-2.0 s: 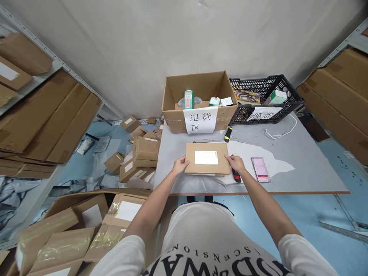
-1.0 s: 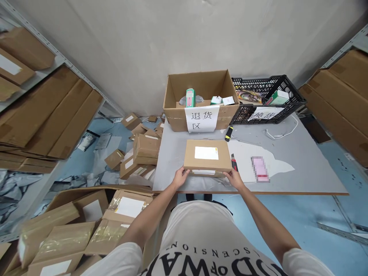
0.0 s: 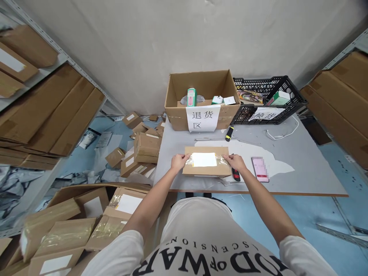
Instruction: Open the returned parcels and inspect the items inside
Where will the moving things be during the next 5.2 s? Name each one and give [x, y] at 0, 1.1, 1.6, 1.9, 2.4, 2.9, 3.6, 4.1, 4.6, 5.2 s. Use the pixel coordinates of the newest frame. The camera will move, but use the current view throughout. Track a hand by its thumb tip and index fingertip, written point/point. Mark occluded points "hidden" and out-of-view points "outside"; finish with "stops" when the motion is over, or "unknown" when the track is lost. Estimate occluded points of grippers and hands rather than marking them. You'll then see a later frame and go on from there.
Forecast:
red and black utility knife: [235, 171] [235, 171] [236, 162] [242, 146] [186, 155] [182, 156] [188, 154] [208, 155] [251, 157] [262, 166]
left hand: [189, 155]/[187, 162] [196, 169]/[193, 157] [204, 181]/[207, 171] [204, 182]/[207, 171] [202, 182]/[206, 171] [201, 183]/[207, 170] [201, 183]/[207, 170] [200, 183]/[206, 170] [201, 183]/[207, 169] [205, 177]/[202, 160]
right hand: [223, 157]/[226, 163] [236, 165]/[239, 163] [233, 173]/[237, 168] [243, 158]/[246, 153] [204, 159]/[200, 155] [202, 159]/[198, 156] [218, 158]/[214, 156] [240, 158]/[234, 158] [262, 166]/[254, 161] [249, 173]/[246, 167]

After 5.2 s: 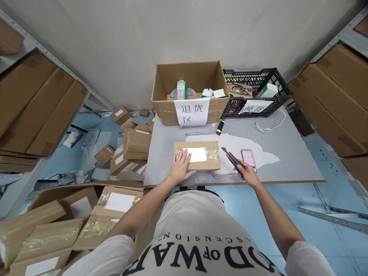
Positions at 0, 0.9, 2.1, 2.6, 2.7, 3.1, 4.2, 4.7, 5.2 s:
small cardboard parcel with white label: [197, 156] [196, 156] hidden [197, 154] [197, 154] [197, 155] [196, 156] [190, 153] [190, 150]
red and black utility knife: [233, 159] [230, 158] [232, 172] [245, 179] [246, 170] [238, 166] [211, 156] stops
right hand: [237, 165]/[235, 159] [235, 165]/[233, 159] [240, 181]/[236, 176] [251, 188]/[248, 181] [250, 178]/[249, 172] unknown

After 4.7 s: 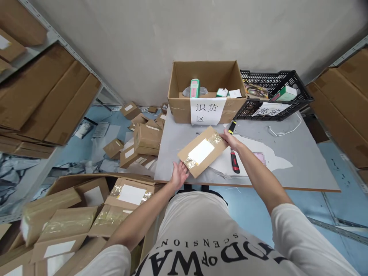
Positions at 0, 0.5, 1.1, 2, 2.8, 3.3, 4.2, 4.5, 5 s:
left hand: [173, 161]/[187, 156] [179, 168]/[194, 163] [171, 143]/[184, 146] [182, 155]/[195, 153] [183, 161]/[199, 162] [192, 159]/[184, 140] [194, 167]/[182, 142] stops
right hand: [225, 129]/[213, 137] [206, 121]/[205, 130] [226, 139]/[219, 138] [217, 130]/[205, 141] [209, 124]/[203, 135] [232, 162]/[236, 159] [237, 163]/[236, 155] stops

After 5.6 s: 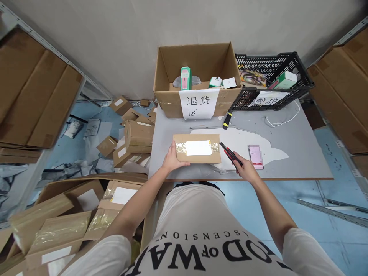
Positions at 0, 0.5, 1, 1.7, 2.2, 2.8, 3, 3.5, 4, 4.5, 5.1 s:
red and black utility knife: [231, 155] [228, 152] [230, 158] [232, 169] [240, 162] [229, 152] [228, 152] [229, 156] [221, 162] stops
left hand: [189, 165]/[173, 140] [189, 165]/[174, 140] [189, 164]/[173, 141] [190, 163]/[173, 141] [189, 164]/[174, 141] [189, 165]/[174, 142] [189, 165]/[174, 142] [189, 164]/[174, 143] [190, 164]/[174, 143] [189, 164]/[174, 144] [196, 173]/[193, 158]

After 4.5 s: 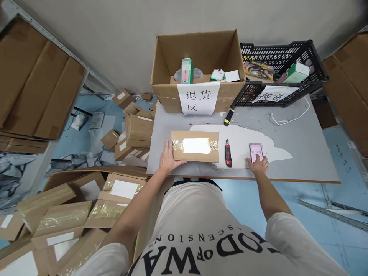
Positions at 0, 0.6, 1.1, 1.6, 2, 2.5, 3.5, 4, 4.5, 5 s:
left hand: [186, 161]/[171, 140] [192, 171]/[190, 155] [193, 171]/[191, 153] [191, 173]/[190, 154] [192, 172]/[190, 154] [191, 172]/[190, 154] [212, 167]/[206, 145] [221, 170]/[215, 149] [212, 167]/[208, 145] [171, 163]/[175, 137]
right hand: [248, 157]/[257, 155] [198, 149]/[198, 133] [195, 146]/[192, 133] [196, 140]/[193, 137] [186, 141]/[182, 135] [183, 137]/[180, 132] [215, 138]/[212, 136] [213, 133]/[212, 130] [214, 124]/[219, 118] [196, 158]/[196, 145]

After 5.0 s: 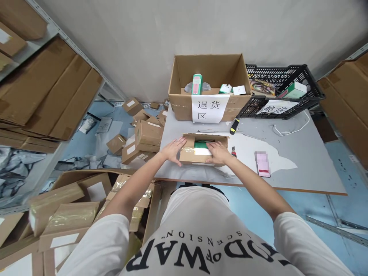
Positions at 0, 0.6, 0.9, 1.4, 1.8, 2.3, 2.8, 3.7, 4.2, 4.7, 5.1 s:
small cardboard parcel with white label: [203, 149] [204, 153] [205, 156] [205, 151] [205, 152] [204, 158] [204, 157] [205, 152] [205, 150] [200, 144] [190, 136]
green product box: [201, 145] [201, 145] [201, 145] [201, 145] [201, 145] [201, 145] [199, 149] [197, 144] [201, 140] [202, 139] [202, 134]
left hand: [182, 166]/[186, 141] [182, 162]/[187, 140] [180, 162]/[187, 142] [197, 159]/[197, 156] [194, 165]/[192, 153] [189, 170]/[181, 144] [189, 168]/[181, 143] unknown
right hand: [207, 161]/[206, 149] [216, 172]/[208, 167] [211, 179]/[207, 169] [213, 159]/[211, 156] [221, 161]/[221, 157] [225, 163]/[227, 148] [212, 151]/[211, 149] [209, 145]/[207, 137] [213, 141]/[210, 134] [213, 140]/[210, 132] [218, 136]/[214, 127]

